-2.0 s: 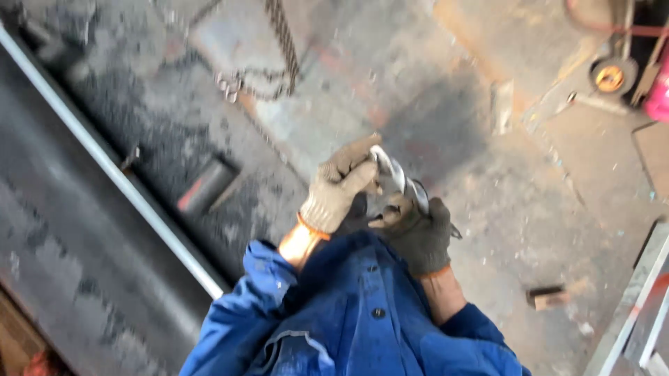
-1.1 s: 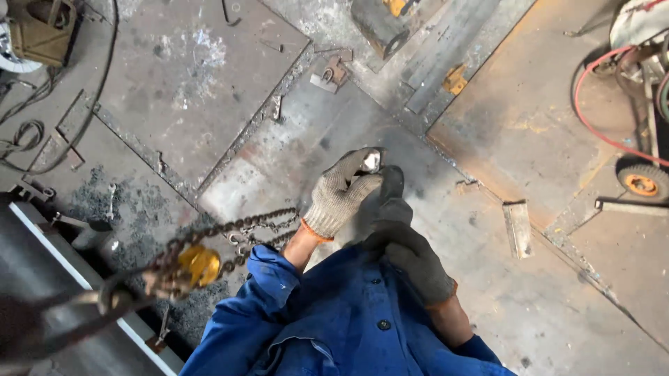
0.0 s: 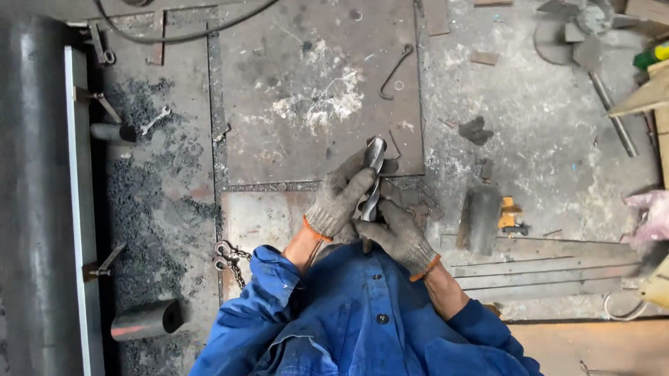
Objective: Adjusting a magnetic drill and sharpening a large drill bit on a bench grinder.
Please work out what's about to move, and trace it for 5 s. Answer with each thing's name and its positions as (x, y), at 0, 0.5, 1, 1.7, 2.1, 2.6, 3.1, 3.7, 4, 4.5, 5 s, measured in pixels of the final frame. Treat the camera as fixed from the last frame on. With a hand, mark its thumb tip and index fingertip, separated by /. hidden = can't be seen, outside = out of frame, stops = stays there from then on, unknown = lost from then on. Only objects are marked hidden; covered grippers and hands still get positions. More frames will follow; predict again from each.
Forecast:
large steel twist drill bit: (370, 193) outside outside outside outside outside outside outside outside outside outside
left hand: (370, 180)/(379, 152) outside outside outside outside outside outside outside outside outside outside
right hand: (361, 228)/(361, 215) outside outside outside outside outside outside outside outside outside outside

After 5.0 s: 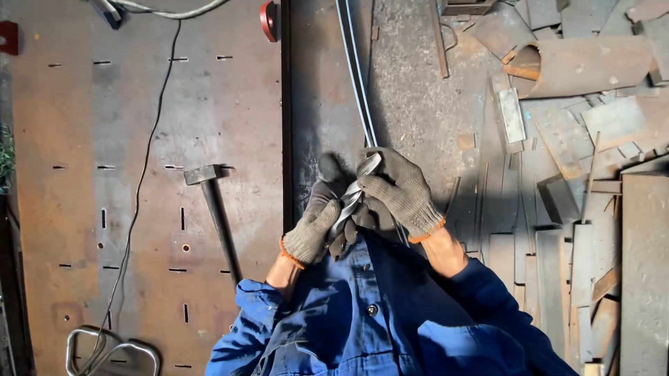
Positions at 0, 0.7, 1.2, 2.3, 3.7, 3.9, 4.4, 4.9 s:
large steel twist drill bit: (348, 204) outside outside outside outside outside outside outside
left hand: (329, 204)/(349, 218) outside outside outside outside outside outside outside
right hand: (364, 184)/(363, 159) outside outside outside outside outside outside outside

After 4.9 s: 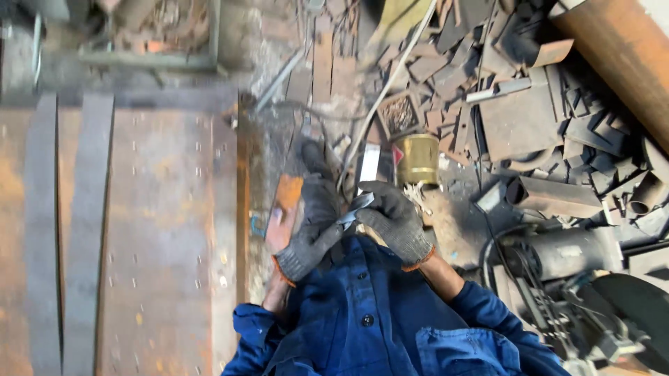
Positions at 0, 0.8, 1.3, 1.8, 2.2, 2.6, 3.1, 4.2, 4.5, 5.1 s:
large steel twist drill bit: (346, 218) (296, 1) outside outside outside outside outside outside stops
left hand: (342, 231)/(339, 248) (281, 3)/(283, 15) outside outside outside outside outside outside outside outside
right hand: (362, 215)/(366, 187) outside outside outside outside outside outside outside outside outside

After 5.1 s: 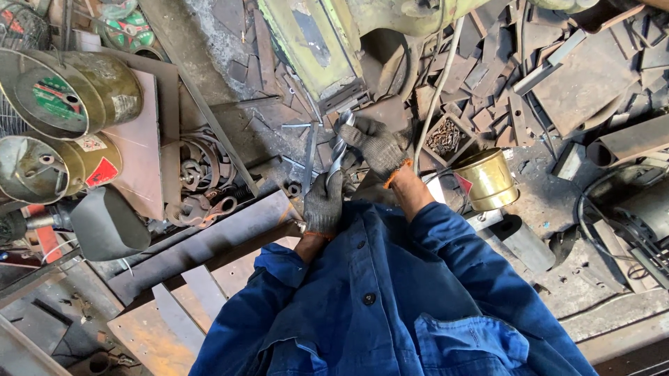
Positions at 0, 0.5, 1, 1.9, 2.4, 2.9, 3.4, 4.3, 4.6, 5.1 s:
left hand: (338, 176)/(337, 177) (339, 175)/(333, 172) (342, 174)/(342, 177) (366, 188)/(350, 177) (339, 171)/(336, 165) (341, 171)/(342, 171) (341, 169)/(336, 173) (344, 172)/(341, 173) stops
right hand: (341, 131)/(337, 132) (342, 130)/(337, 129) (343, 129)/(340, 127) (342, 132)/(343, 130) (344, 132)/(339, 130) (345, 130)/(340, 135) (356, 170)/(350, 140) (359, 143)/(358, 132) (359, 135)/(358, 123) (348, 137)/(346, 129)

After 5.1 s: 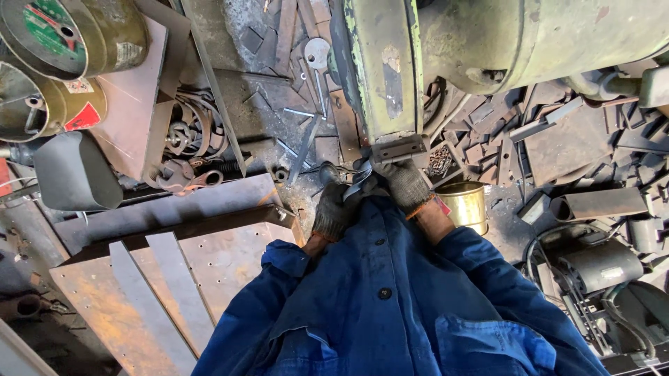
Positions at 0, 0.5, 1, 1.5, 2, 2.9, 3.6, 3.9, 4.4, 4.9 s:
left hand: (359, 196)/(354, 192) (357, 195)/(352, 188) (357, 195)/(353, 189) (358, 193)/(352, 187) (358, 194)/(350, 183) (352, 187)/(347, 178) (352, 188)/(348, 177) (353, 190)/(346, 180) stops

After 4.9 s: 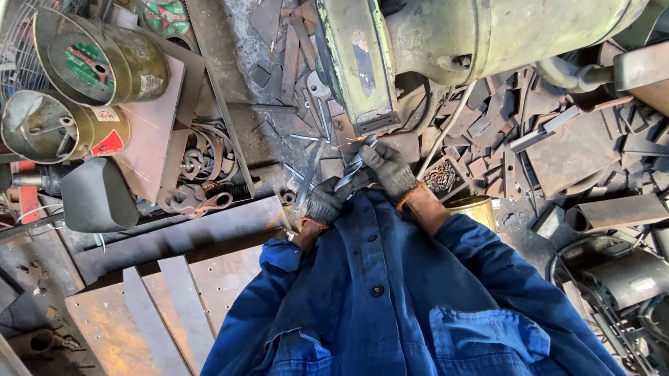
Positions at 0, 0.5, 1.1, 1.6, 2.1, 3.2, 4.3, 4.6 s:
large steel twist drill bit: (350, 171) (348, 174) (348, 177) (346, 183) (346, 189) (346, 186) (348, 180) (346, 176)
right hand: (364, 151)/(355, 148) (364, 150)/(359, 156) (366, 156)/(366, 149) (382, 170)/(373, 159) (385, 171)/(384, 158) (367, 183)/(362, 173) (360, 159)/(359, 153) (361, 154)/(356, 151)

